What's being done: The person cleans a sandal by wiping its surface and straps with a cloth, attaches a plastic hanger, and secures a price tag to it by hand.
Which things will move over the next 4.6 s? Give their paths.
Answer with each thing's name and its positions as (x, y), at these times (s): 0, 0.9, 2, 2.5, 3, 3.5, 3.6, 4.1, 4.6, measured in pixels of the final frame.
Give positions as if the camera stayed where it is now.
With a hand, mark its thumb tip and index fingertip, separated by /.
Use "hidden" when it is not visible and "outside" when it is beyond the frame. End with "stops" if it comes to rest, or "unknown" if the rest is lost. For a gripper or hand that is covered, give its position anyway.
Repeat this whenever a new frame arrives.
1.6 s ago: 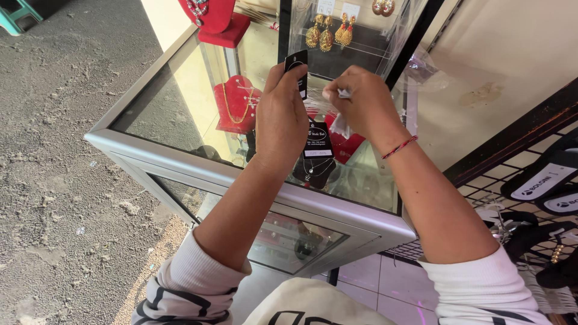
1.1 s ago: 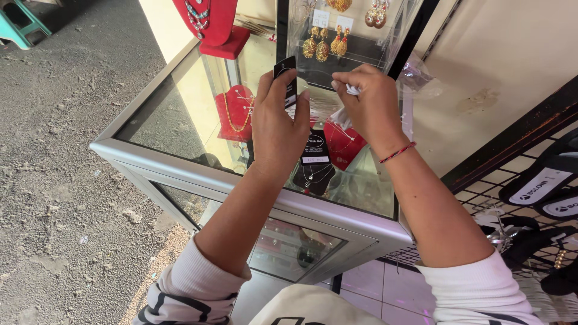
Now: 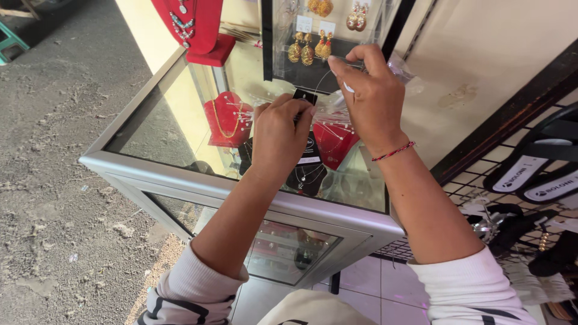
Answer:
black price tag: (303, 102) (411, 220) (495, 306) outside outside (472, 320) (478, 309) (528, 316) (498, 304)
white cloth: (349, 90) (455, 248) outside outside outside outside outside outside outside
thin plastic tag fastener: (322, 79) (442, 216) (506, 300) (524, 320) (552, 320) hidden hidden hidden hidden
left hand: (311, 106)/(309, 108) (414, 223)/(418, 223) (499, 319)/(496, 319) outside outside outside/(477, 324) outside/(484, 312) outside/(533, 323) (499, 307)/(510, 297)
right hand: (336, 74)/(328, 63) (470, 215)/(504, 202) (505, 307)/(500, 305) (544, 313)/(534, 309) (573, 314)/(564, 310) (573, 320)/(564, 316) (566, 322)/(557, 319) outside (512, 320)/(506, 318)

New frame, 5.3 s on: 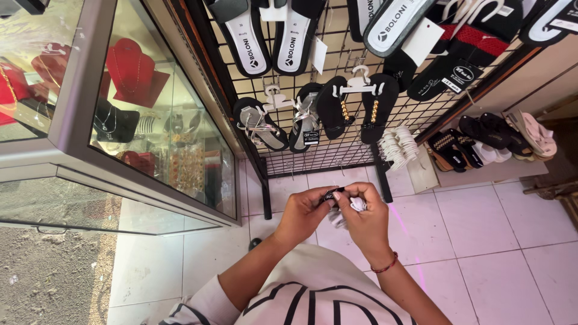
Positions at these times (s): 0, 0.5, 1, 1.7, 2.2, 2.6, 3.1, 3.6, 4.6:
black price tag: (331, 196) (318, 189) (322, 178) (346, 152) (345, 180) (347, 174) hidden hidden (361, 152)
white cloth: (346, 211) (337, 197) (350, 173) (406, 161) (397, 164) (401, 163) (395, 152) (383, 140) (399, 140)
thin plastic tag fastener: hidden hidden (341, 167) hidden hidden hidden hidden hidden (382, 129)
left hand: (331, 203)/(336, 189) (318, 176)/(320, 176) (331, 171)/(332, 167) (349, 147)/(348, 146) (348, 165)/(346, 166) (352, 158)/(349, 159) (341, 136)/(340, 140) (348, 128)/(348, 131) (362, 138)/(365, 136)
right hand: (336, 195)/(344, 190) (330, 181)/(334, 169) (350, 151)/(349, 152) (404, 142)/(401, 140) (392, 145)/(388, 143) (396, 146)/(393, 145) (391, 132)/(386, 129) (375, 119)/(366, 119) (395, 121)/(401, 116)

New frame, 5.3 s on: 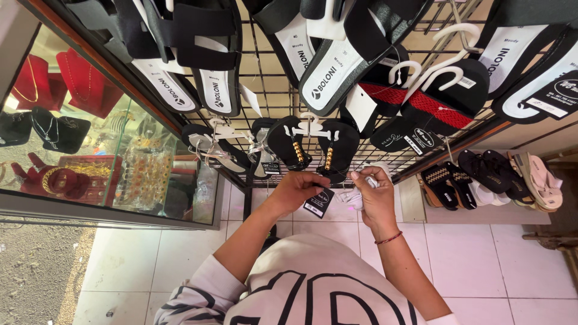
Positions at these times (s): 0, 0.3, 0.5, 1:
white cloth: (354, 198) (351, 200) (347, 203) (342, 199)
thin plastic tag fastener: (340, 181) (336, 183) (329, 184) (326, 189)
right hand: (354, 175)/(362, 173) (349, 183)/(351, 179) (337, 195)/(336, 187) (327, 197)/(330, 189)

